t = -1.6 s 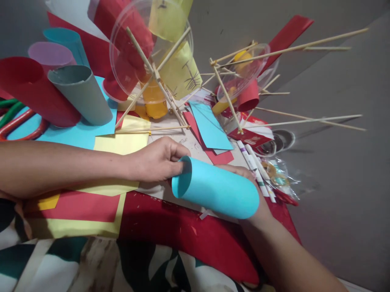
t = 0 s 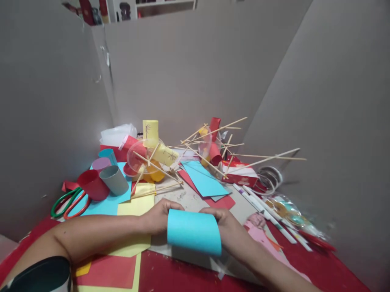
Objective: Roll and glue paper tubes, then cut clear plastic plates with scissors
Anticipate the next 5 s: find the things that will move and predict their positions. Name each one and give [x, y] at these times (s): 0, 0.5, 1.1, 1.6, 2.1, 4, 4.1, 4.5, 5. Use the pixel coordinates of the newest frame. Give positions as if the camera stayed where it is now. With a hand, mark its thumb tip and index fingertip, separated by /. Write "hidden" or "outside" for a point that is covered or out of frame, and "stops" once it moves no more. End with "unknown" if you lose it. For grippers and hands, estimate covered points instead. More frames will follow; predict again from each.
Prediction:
light blue paper tube: [194, 232] [186, 223] [185, 220] [200, 230] [205, 229] [190, 219] [188, 224] [193, 225] [201, 219]
left hand: [191, 230]/[181, 226] [188, 218]/[180, 217] [184, 216]/[182, 214] [196, 222]/[181, 224] [191, 214]/[181, 229] unknown
right hand: [196, 230]/[201, 231] [197, 216]/[207, 228] [197, 219]/[205, 226] [205, 226]/[204, 228] [200, 233]/[203, 224] [198, 219]/[212, 233] [199, 222]/[214, 238] [197, 222]/[213, 238] [198, 221]/[201, 224]

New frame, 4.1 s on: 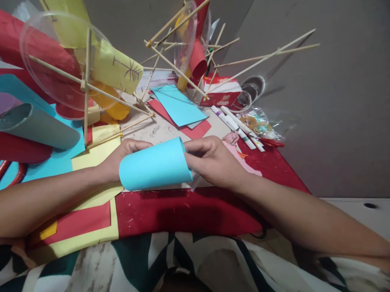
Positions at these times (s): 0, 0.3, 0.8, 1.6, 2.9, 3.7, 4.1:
light blue paper tube: [155, 165] [161, 165] [170, 157] [191, 142] [173, 148] [171, 147] [174, 146]
right hand: [168, 160]/[186, 171] [165, 162]/[185, 171] [166, 161]/[171, 162] [200, 142]/[215, 152] [174, 167]/[167, 105] [184, 157]/[181, 155] [183, 157]/[183, 157]

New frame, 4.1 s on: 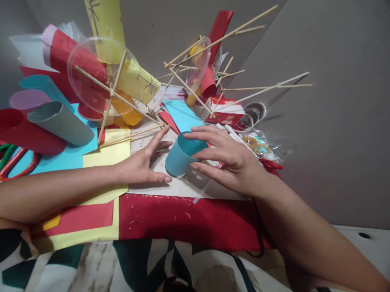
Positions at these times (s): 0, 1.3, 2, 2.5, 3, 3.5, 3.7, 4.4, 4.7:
light blue paper tube: [184, 154] [171, 158] [168, 156] [106, 143] [6, 150] [17, 145] [29, 149] [26, 155] [22, 155]
left hand: [173, 186]/[169, 124] [171, 187]/[168, 125] [173, 188]/[167, 120] [118, 174]/[81, 96] [30, 179]/outside [38, 164]/outside [45, 163]/outside [11, 167]/outside [27, 167]/outside
right hand: [191, 165]/[191, 165] [220, 124]/[216, 145] [203, 140]/[204, 154] [197, 151]/[202, 163] [191, 174]/[188, 177] [190, 179]/[182, 174] [190, 179]/[181, 173] [189, 179]/[181, 174] [192, 174]/[184, 169]

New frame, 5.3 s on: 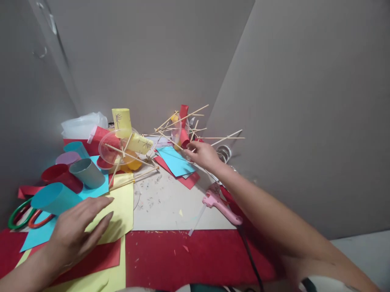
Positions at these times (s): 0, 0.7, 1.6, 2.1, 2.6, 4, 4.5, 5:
bare wooden skewer frame: [192, 132] [193, 132] [198, 128] [204, 124] [207, 125] [213, 100] [207, 110] [208, 121]
plastic plate wheel with red and orange tubes on skewer stand: [179, 130] [179, 130] [183, 128] [190, 125] [190, 127] hidden [185, 128] [184, 130]
left hand: [106, 217]/[116, 198] [150, 212]/[157, 201] [170, 129]/[164, 120] [176, 119]/[176, 122] [176, 122]/[175, 124] unknown
right hand: [185, 150]/[185, 150] [186, 149]/[189, 153] [191, 146]/[189, 150] [196, 143]/[193, 147] [203, 144]/[200, 148] [218, 106]/[212, 111] [214, 116]/[212, 117] [205, 133]/[199, 133]

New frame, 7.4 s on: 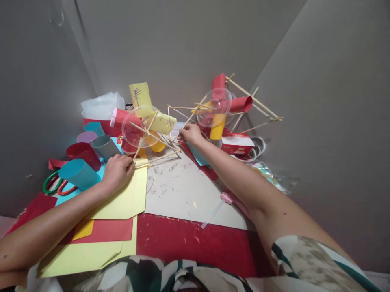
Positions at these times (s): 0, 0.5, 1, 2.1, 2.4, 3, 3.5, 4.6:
plastic plate wheel with red and orange tubes on skewer stand: [215, 108] [223, 106] [228, 106] [231, 102] [228, 109] [218, 115] stops
plastic plate wheel with yellow and red tubes on skewer stand: [143, 127] [148, 121] [153, 118] [152, 111] [155, 111] [158, 115] [160, 117] [156, 123]
left hand: [133, 164]/[132, 168] [138, 159]/[137, 163] [141, 158]/[141, 161] [147, 150]/[146, 154] [147, 148]/[147, 152] [149, 151]/[149, 153] [150, 152]/[147, 153] unknown
right hand: [175, 128]/[176, 129] [185, 129]/[183, 129] [188, 129]/[186, 130] [190, 122]/[188, 123] [184, 124]/[186, 125] [181, 133]/[184, 133] [193, 143]/[195, 146] [140, 192]/[138, 183]

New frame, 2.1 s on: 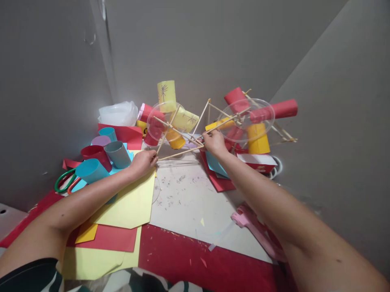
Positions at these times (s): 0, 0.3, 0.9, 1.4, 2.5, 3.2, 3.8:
light blue paper tube: [92, 170] [92, 170] [92, 170] [92, 170] [92, 170] [94, 177] [100, 171]
grey cardboard tube: [118, 154] [118, 154] [118, 154] [118, 154] [118, 154] [119, 157] [166, 163]
plastic plate wheel with red and orange tubes on skewer stand: [247, 118] [243, 125] [231, 130] stops
plastic plate wheel with yellow and red tubes on skewer stand: [166, 121] [168, 121] [171, 125] [173, 127] [169, 133] stops
right hand: [201, 134]/[200, 135] [195, 136]/[197, 137] [192, 144]/[194, 144] [205, 156]/[206, 160] [147, 201]/[145, 191] [124, 157]/[122, 153] [174, 163]/[176, 169]

